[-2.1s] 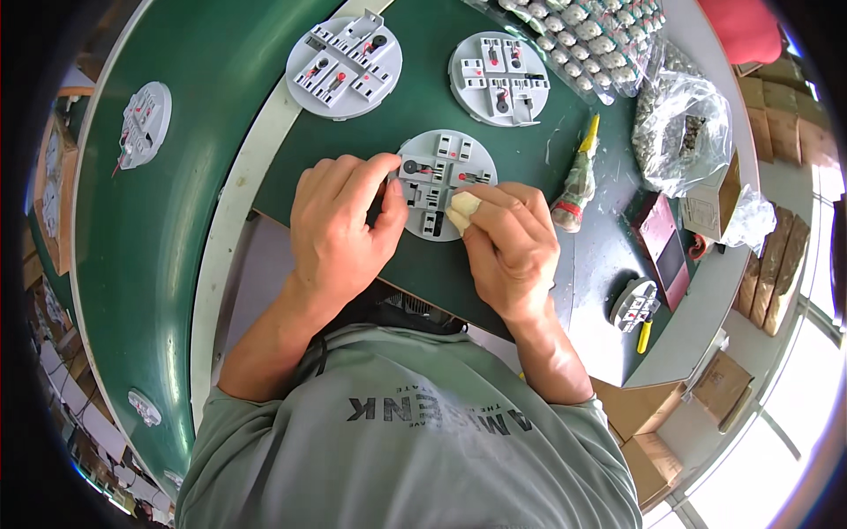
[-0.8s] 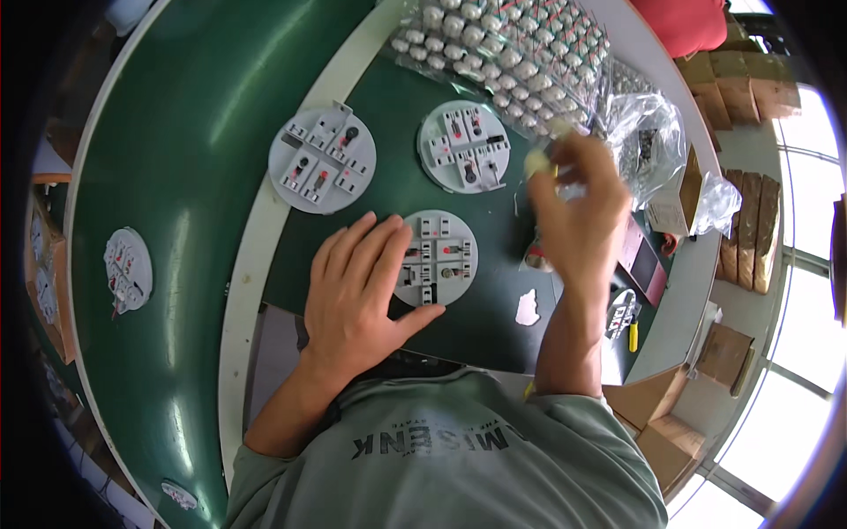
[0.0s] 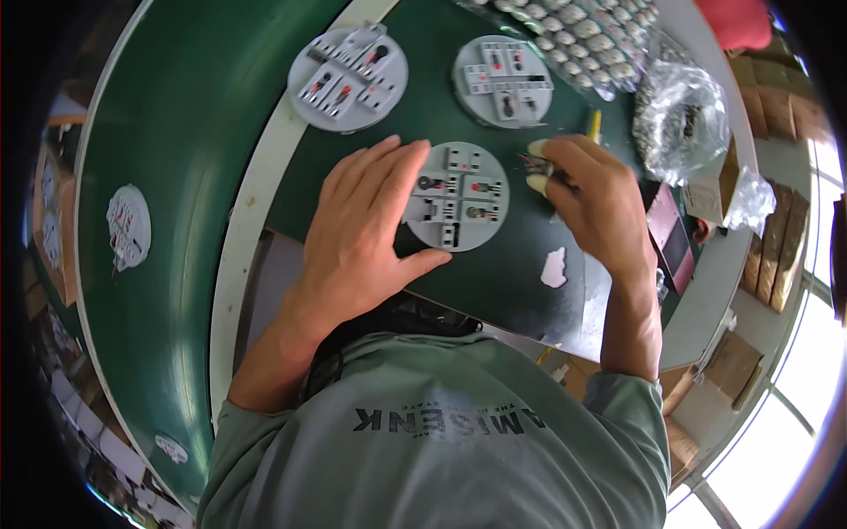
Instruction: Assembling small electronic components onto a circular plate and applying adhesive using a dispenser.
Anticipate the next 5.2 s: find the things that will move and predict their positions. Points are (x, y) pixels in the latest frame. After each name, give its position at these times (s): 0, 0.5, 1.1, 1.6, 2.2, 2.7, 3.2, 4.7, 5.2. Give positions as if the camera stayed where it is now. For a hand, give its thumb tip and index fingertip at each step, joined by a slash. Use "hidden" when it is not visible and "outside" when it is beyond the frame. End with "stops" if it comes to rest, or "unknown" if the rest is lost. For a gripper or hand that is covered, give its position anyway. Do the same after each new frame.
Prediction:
round grey plastic plate: (454, 196) (457, 192) (458, 179) (468, 173) (468, 163) (483, 151) (491, 145) stops
glue dispenser with yellow tip: (594, 135) (594, 135) (592, 154) (506, 204) (567, 190) (607, 180) (588, 140) stops
small motor with wires: (537, 167) (431, 222) (444, 188) (444, 188) (444, 188) (444, 188) hidden hidden hidden
left hand: (427, 251)/(425, 144) (433, 241)/(424, 134) (435, 234)/(427, 124) (439, 223)/(440, 121) (442, 221)/(445, 114) (460, 203)/(465, 107) (492, 159)/(495, 155) (461, 82)/(419, 147) (469, 81)/(423, 149)
right hand: (547, 193)/(541, 159) (452, 228)/(431, 202) (577, 177)/(612, 148) (455, 217)/(498, 167) (500, 187)/(549, 149) (577, 175)/(601, 159) (681, 137)/(686, 130) (665, 116)/(670, 113) (685, 122)/(678, 123)

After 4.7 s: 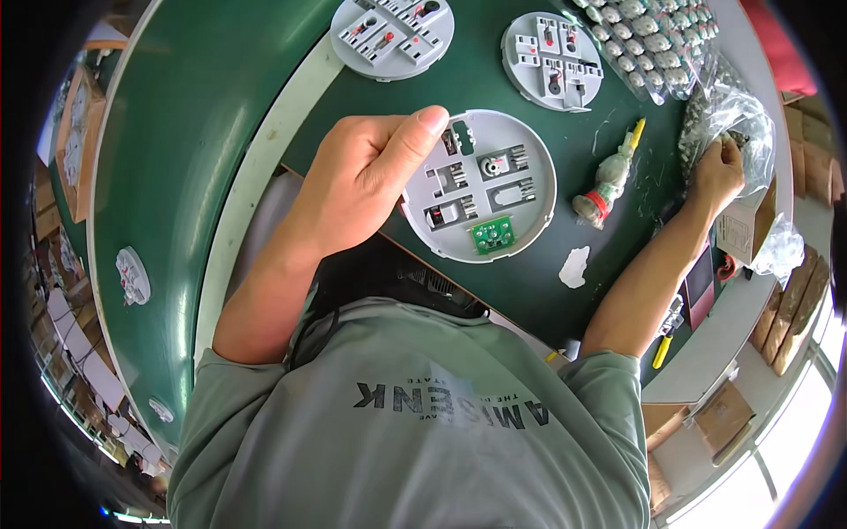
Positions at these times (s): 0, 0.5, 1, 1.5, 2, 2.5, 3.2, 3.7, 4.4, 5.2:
round grey plastic plate: (478, 186) (475, 184) (473, 184) (474, 183) (472, 180) (467, 157) (214, 39) stops
round grey plastic plate: (392, 32) (392, 32) (392, 32) (392, 32) (392, 32) (392, 32) (451, 40) (493, 111) (484, 117) (494, 113)
left hand: (442, 107)/(400, 175) (450, 107)/(403, 179) (441, 106)/(392, 175) (441, 106)/(383, 164) (441, 102)/(387, 163) (430, 92)/(401, 150) outside (433, 109)/(443, 79) (441, 110)/(459, 80) (450, 107)/(466, 78)
right hand: (715, 136)/(721, 133) (736, 148)/(728, 147) (737, 145)/(738, 149) (743, 146)/(745, 144) (742, 145)/(744, 145) (743, 149)/(744, 149) (730, 148)/(735, 147) (727, 141)/(741, 148) (508, 143)/(512, 123) outside

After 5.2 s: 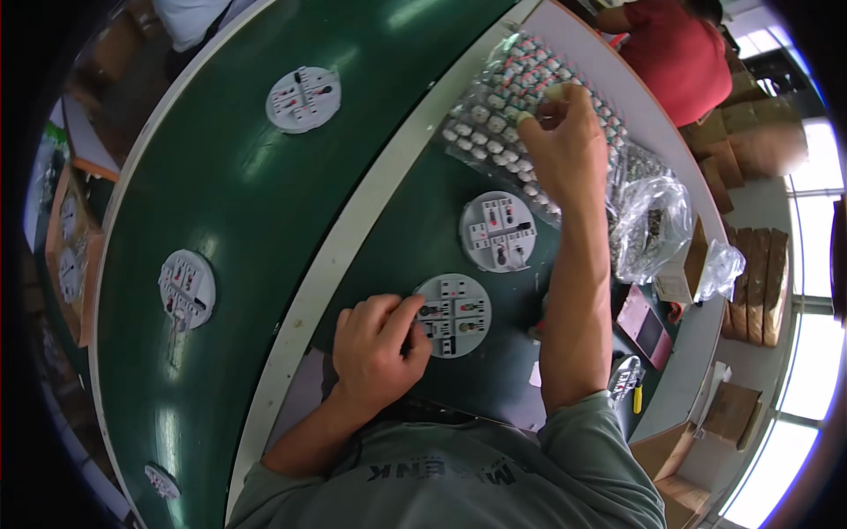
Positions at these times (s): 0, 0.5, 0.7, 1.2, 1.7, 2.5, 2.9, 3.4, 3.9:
round grey plastic plate: (449, 315) (448, 308) (446, 303) (444, 286) (446, 285) (445, 277) (448, 275) (451, 267) (459, 252)
glue dispenser with yellow tip: (563, 323) (563, 323) (563, 323) (563, 323) (563, 323) (509, 302) (467, 294) (515, 271) (507, 265)
small motor with wires: (545, 112) (538, 287) (511, 294) (422, 300) (417, 301) (425, 278) stops
left hand: (411, 326)/(418, 299) (410, 319)/(415, 289) (413, 322)/(414, 276) (425, 332)/(422, 247) (430, 327)/(426, 244) (426, 324)/(426, 243) (427, 313)/(430, 243) (432, 316)/(431, 233) (438, 295)/(440, 219)
right hand: (529, 119)/(553, 97) (532, 290)/(543, 260) (519, 310)/(522, 286) (449, 323)/(438, 307) (445, 319)/(435, 299) (490, 323)/(532, 278) (441, 307)/(460, 274) (473, 288)/(512, 250) (474, 267)/(504, 241)

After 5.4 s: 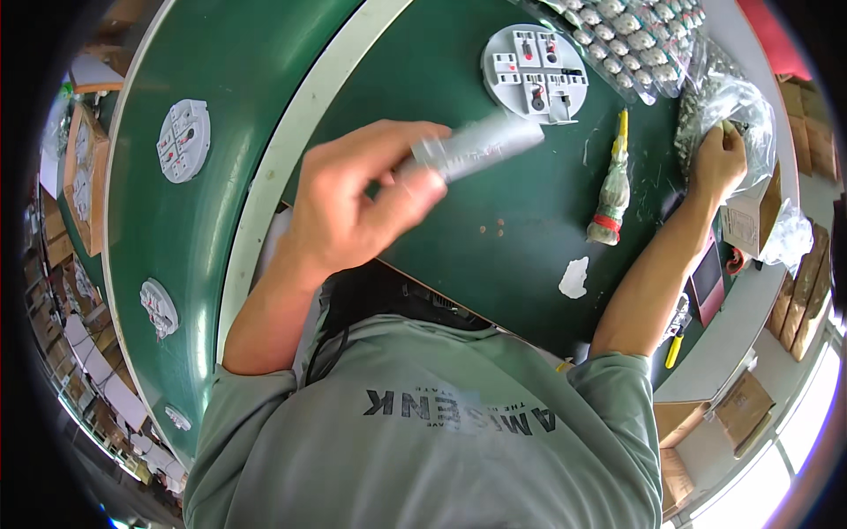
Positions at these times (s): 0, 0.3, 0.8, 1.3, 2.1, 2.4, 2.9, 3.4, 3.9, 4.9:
round grey plastic plate: (470, 148) (456, 187) (456, 186) (459, 178) (460, 169) (459, 162) (461, 156) (432, 83) (255, 26) (255, 26)
round grey plastic plate: (184, 140) (184, 140) (184, 140) (184, 140) (184, 140) (184, 140) (184, 140) (184, 140) (146, 242) (488, 128)
left hand: (451, 194)/(436, 154) (423, 121)/(418, 180) (426, 109)/(424, 176) (425, 103)/(416, 175) (426, 96)/(397, 165) (428, 85)/(402, 158) (439, 83)/(399, 151) (401, 45)/(392, 93) (196, 153)/(180, 147) (447, 176)/(464, 117)
right hand: (714, 125)/(720, 123) (721, 128)/(725, 128) (727, 129)/(728, 129) (734, 137)/(736, 136) (731, 130)/(738, 139) (728, 128)/(735, 135) (729, 129)/(735, 132) (734, 148)/(737, 151) (728, 127)/(734, 131) (545, 155)/(556, 135)

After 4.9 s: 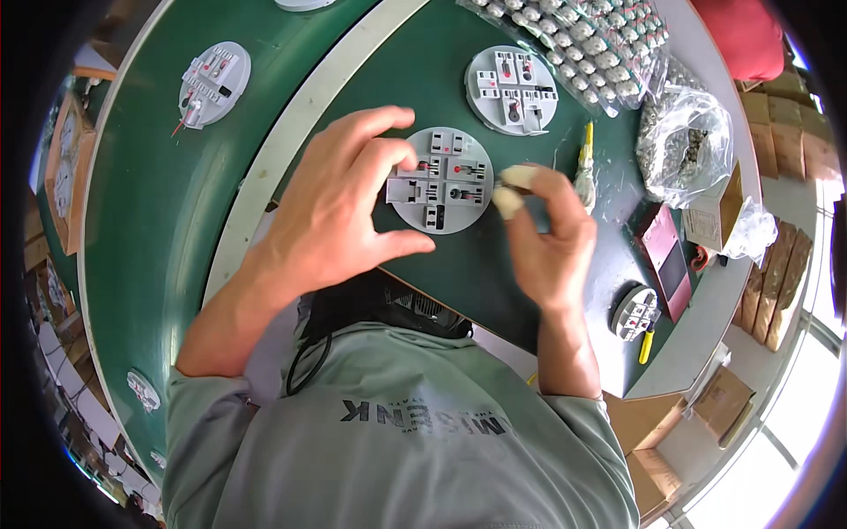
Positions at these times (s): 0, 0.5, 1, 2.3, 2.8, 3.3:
round grey plastic plate: (441, 180) (448, 172) (464, 157) (471, 143) (473, 128) (475, 126)
small motor with wires: hidden hidden outside (440, 164) (442, 156) (453, 142)
left hand: (408, 230)/(418, 169) (418, 236)/(428, 143) (445, 218)/(447, 131) (438, 202)/(464, 91) (448, 188)/(469, 83) (445, 188)/(471, 84)
right hand: (506, 197)/(516, 175) (469, 215)/(471, 188) outside (465, 179)/(458, 147) (458, 169)/(454, 147) (590, 183)/(621, 176)

